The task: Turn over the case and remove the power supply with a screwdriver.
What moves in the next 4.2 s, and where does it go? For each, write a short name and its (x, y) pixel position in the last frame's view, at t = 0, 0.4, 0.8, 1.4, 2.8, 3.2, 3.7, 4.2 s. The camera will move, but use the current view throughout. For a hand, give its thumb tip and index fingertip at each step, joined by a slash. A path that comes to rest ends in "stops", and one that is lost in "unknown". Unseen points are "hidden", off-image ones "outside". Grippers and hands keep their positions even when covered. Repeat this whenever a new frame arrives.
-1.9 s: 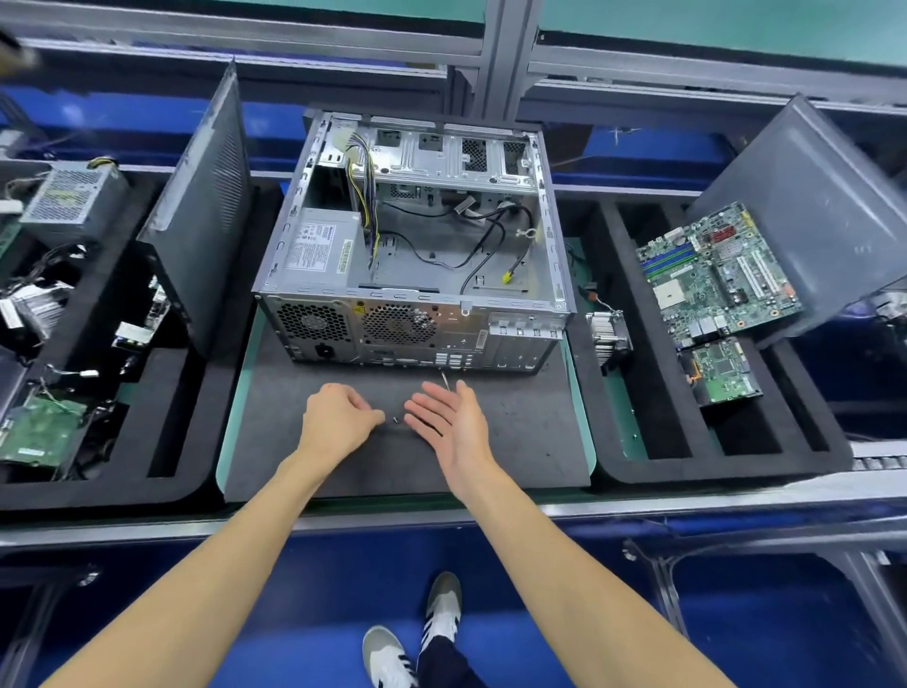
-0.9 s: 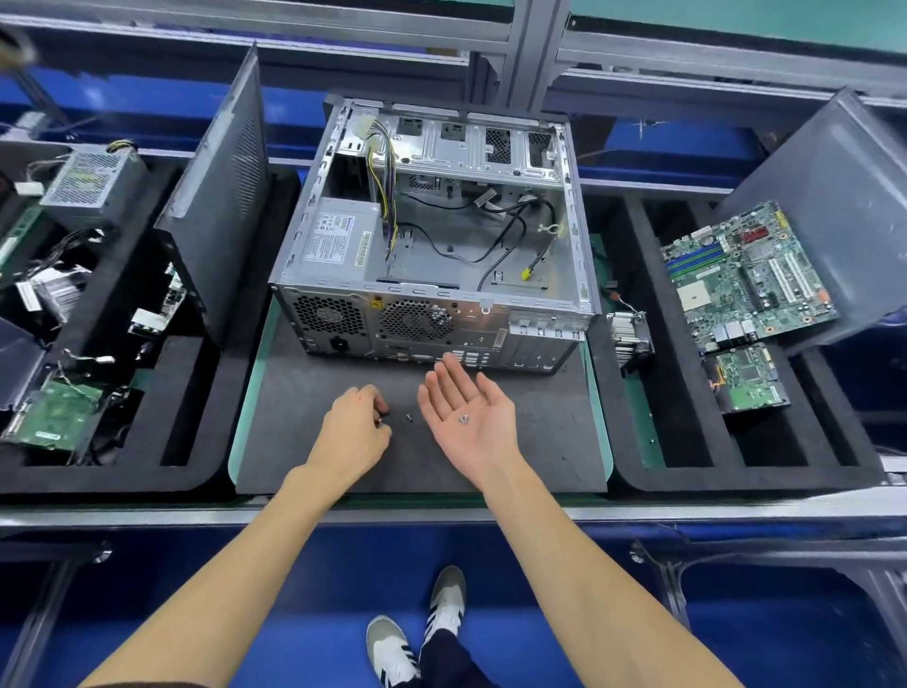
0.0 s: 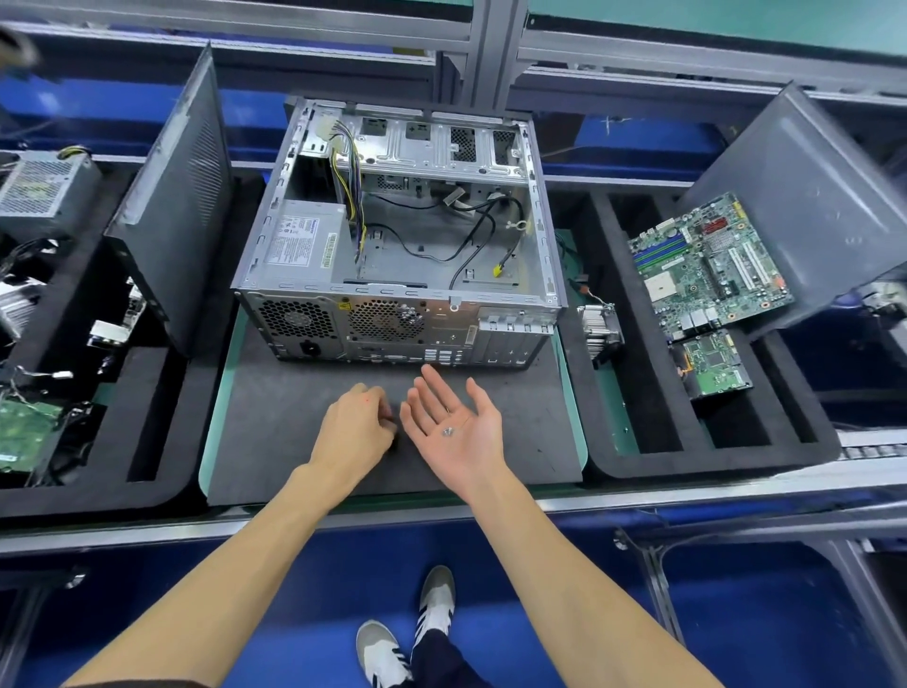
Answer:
left hand: (383, 419)/(384, 418) (393, 401)/(398, 396) (457, 434)/(480, 423) (585, 377)/(619, 387) (266, 194)/(253, 187) (275, 198)/(279, 225) (270, 200)/(278, 228) (272, 195)/(280, 197)
right hand: (457, 380)/(417, 378) (464, 384)/(422, 378) (470, 382)/(431, 365) (632, 384)/(628, 408) (318, 207)/(349, 210) (308, 207)/(321, 203) (305, 200)/(317, 211) (282, 195)/(305, 203)

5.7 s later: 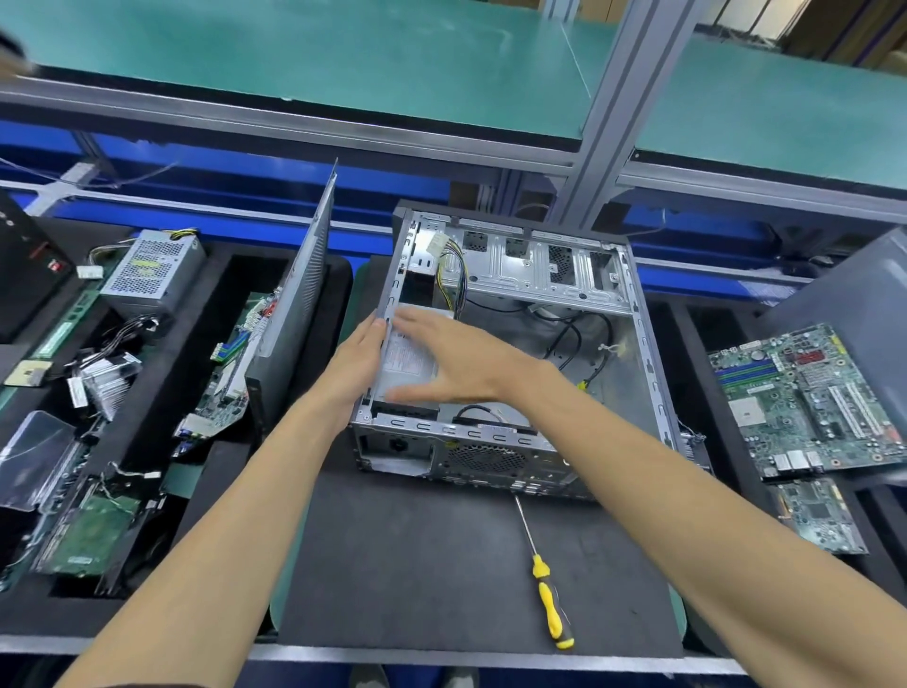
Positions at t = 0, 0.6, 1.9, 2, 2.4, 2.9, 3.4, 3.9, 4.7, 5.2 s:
grey power supply with cables: (412, 359) (415, 350) (420, 354) (420, 353) (418, 355) (414, 355) (422, 353) (440, 354) (441, 353) (450, 355)
left hand: (381, 319)/(387, 309) (381, 318)/(388, 310) (384, 319)/(394, 312) (398, 325)/(395, 313) (418, 339)/(389, 317) (413, 330)/(389, 318) (453, 346)/(393, 272) (445, 332)/(387, 268) (385, 297)/(368, 281) (406, 320)/(389, 289)
right hand: (388, 391)/(396, 312) (403, 390)/(404, 314) (425, 331)/(425, 358) (425, 331)/(425, 357) (427, 324)/(428, 357) (453, 313)/(431, 337) (494, 318)/(459, 333) (495, 324)/(478, 342) (443, 327)/(454, 335) (457, 345)/(450, 341)

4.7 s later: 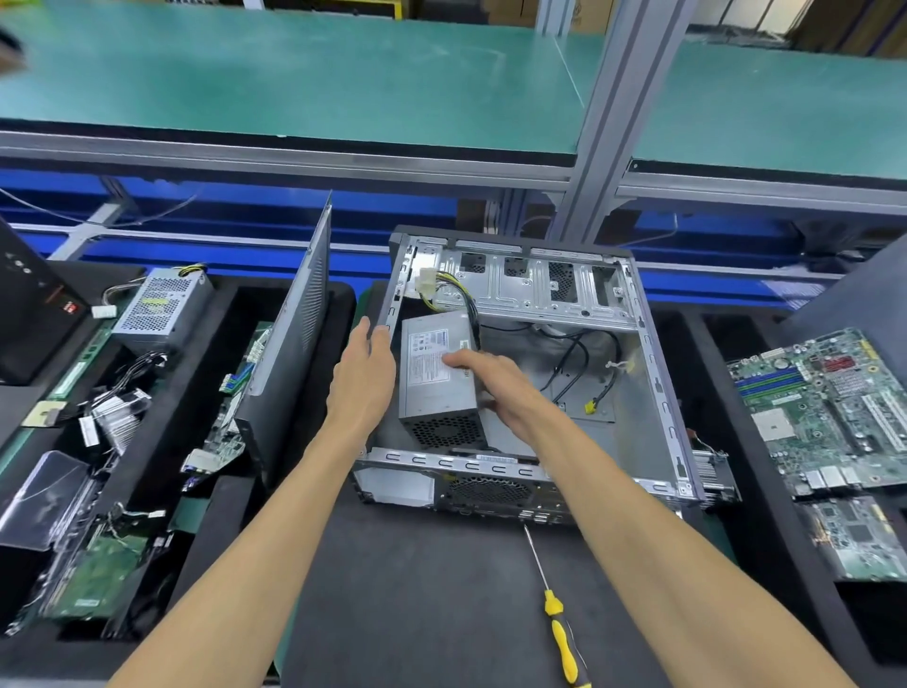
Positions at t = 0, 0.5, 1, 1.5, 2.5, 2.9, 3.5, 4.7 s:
grey power supply with cables: (439, 379) (449, 381) (453, 380) (484, 383) (517, 379) (563, 385) (644, 357) (858, 355)
left hand: (378, 326)/(362, 310) (400, 349)/(383, 318) (440, 381)/(424, 348) (436, 385)/(442, 360) (433, 375)/(442, 354) (449, 363)/(460, 330) (455, 289)/(431, 254) (671, 277)/(693, 297)
right hand: (437, 354)/(454, 359) (454, 371)/(449, 366) (455, 339)/(472, 339) (438, 352)/(507, 337) (500, 347)/(558, 327) (556, 367)/(618, 300) (751, 296)/(664, 286) outside

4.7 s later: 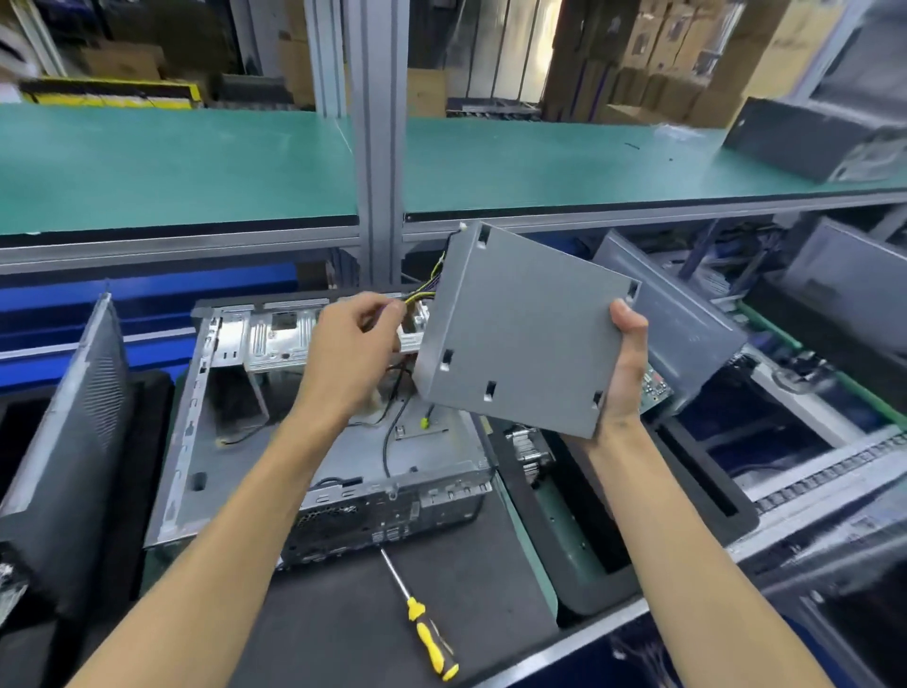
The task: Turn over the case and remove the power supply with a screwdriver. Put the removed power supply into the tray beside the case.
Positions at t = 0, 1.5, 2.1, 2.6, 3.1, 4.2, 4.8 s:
grey power supply with cables: (522, 329) (522, 311) (530, 311) (525, 321) (475, 297) (475, 312) (491, 323)
loose black cable bundle: hidden (513, 400) (513, 400) (513, 400) (513, 400) (490, 427) (496, 433)
aluminium heatsink with fan: (529, 452) (529, 452) (529, 452) (529, 452) (529, 452) (529, 452) (540, 475)
left hand: (398, 302)/(416, 314) (563, 271)/(508, 287) (527, 279)/(524, 290) (551, 290)/(508, 302) (489, 268)/(449, 277) (503, 283)/(434, 281) (520, 294)/(451, 297)
right hand: (602, 307)/(557, 304) (571, 307)/(559, 289) (575, 265)/(578, 277) (565, 286)/(546, 301) (508, 378)/(497, 362) (474, 390)/(464, 379) (491, 431)/(483, 426)

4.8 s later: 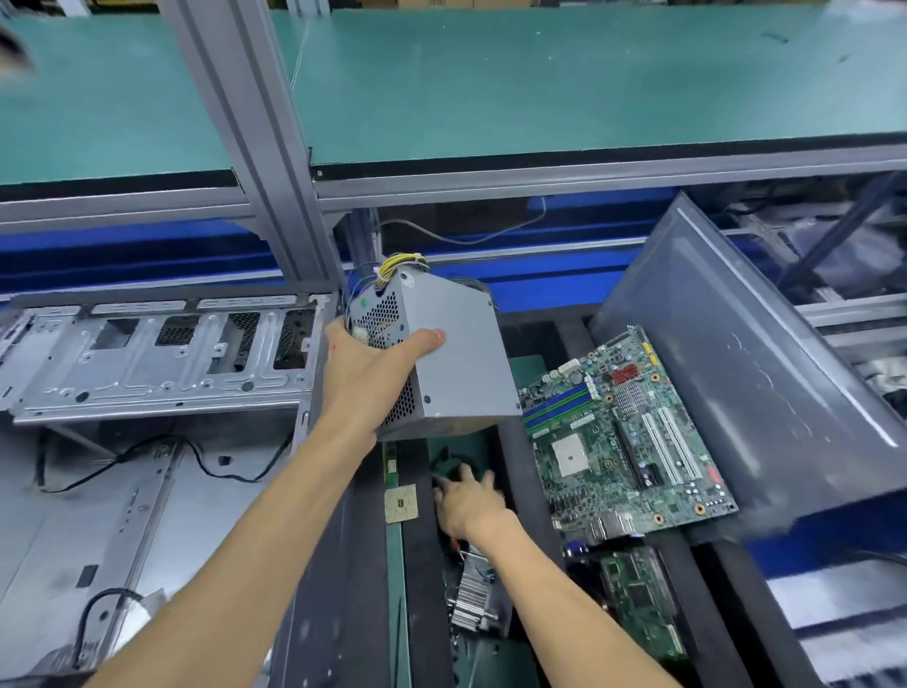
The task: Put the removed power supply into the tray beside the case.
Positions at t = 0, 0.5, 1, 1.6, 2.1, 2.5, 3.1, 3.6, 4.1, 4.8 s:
grey power supply with cables: (437, 350) (437, 373) (433, 363) (438, 373) (452, 380) (460, 383) stops
loose black cable bundle: (456, 489) (468, 536) (472, 537) (472, 537) (472, 537) (472, 537) (472, 537) hidden hidden hidden
aluminium heatsink with fan: (480, 593) (497, 649) stops
left hand: (447, 330)/(361, 312) (456, 355)/(369, 325) (461, 357)/(383, 343) (475, 354)/(404, 335) (445, 374)/(430, 346) (356, 335)/(371, 310) outside outside/(14, 568) outside outside
right hand: (441, 493)/(441, 475) (470, 474)/(472, 490) (462, 372)/(455, 377) (470, 365)/(463, 389) (468, 384)/(475, 360) (355, 359)/(345, 331) (23, 453)/(55, 404) (92, 561)/(120, 549) (39, 613)/(80, 603) outside

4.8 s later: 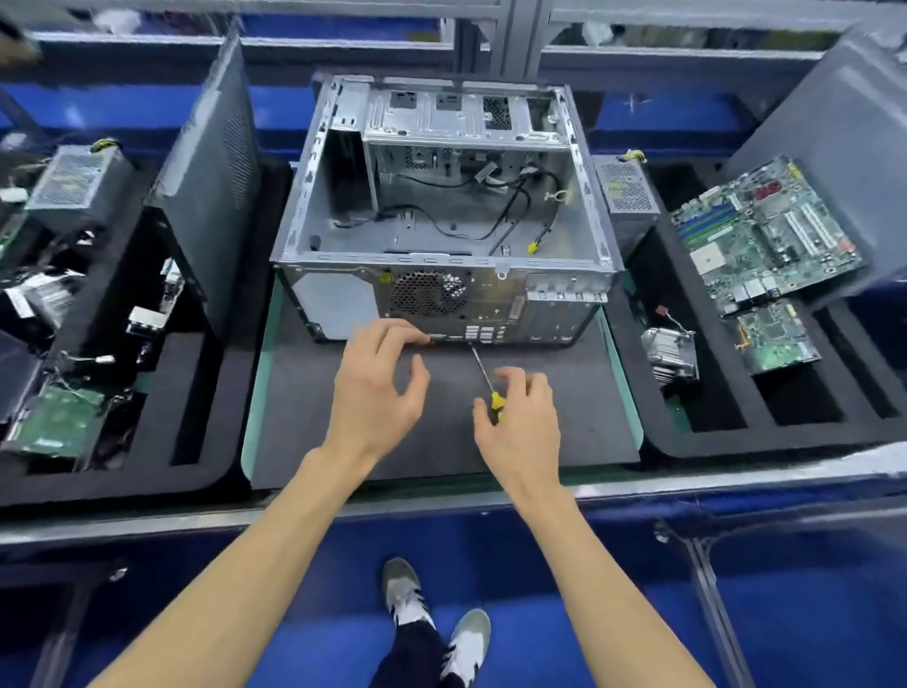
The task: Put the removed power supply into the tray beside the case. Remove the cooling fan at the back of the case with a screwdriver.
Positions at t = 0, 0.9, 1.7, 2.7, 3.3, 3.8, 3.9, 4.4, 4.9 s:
yellow-handled screwdriver: (497, 404) (398, 255) (340, 313) (377, 326) (390, 347) (376, 322) (386, 347) (384, 317) (376, 342)
left hand: (415, 358)/(423, 342) (389, 244)/(420, 252) (345, 298)/(348, 299) (371, 321)/(381, 324) (408, 309)/(391, 326) (373, 309)/(380, 327) (383, 317)/(397, 326) (387, 315)/(388, 328) (381, 304)/(385, 311)
right hand: (482, 397)/(495, 378) (394, 259)/(402, 265) (369, 229)/(361, 239) (357, 251)/(409, 245) (360, 247)/(398, 268) (367, 252)/(415, 263) (365, 251)/(415, 265) (363, 253)/(406, 264) (388, 252)/(402, 265)

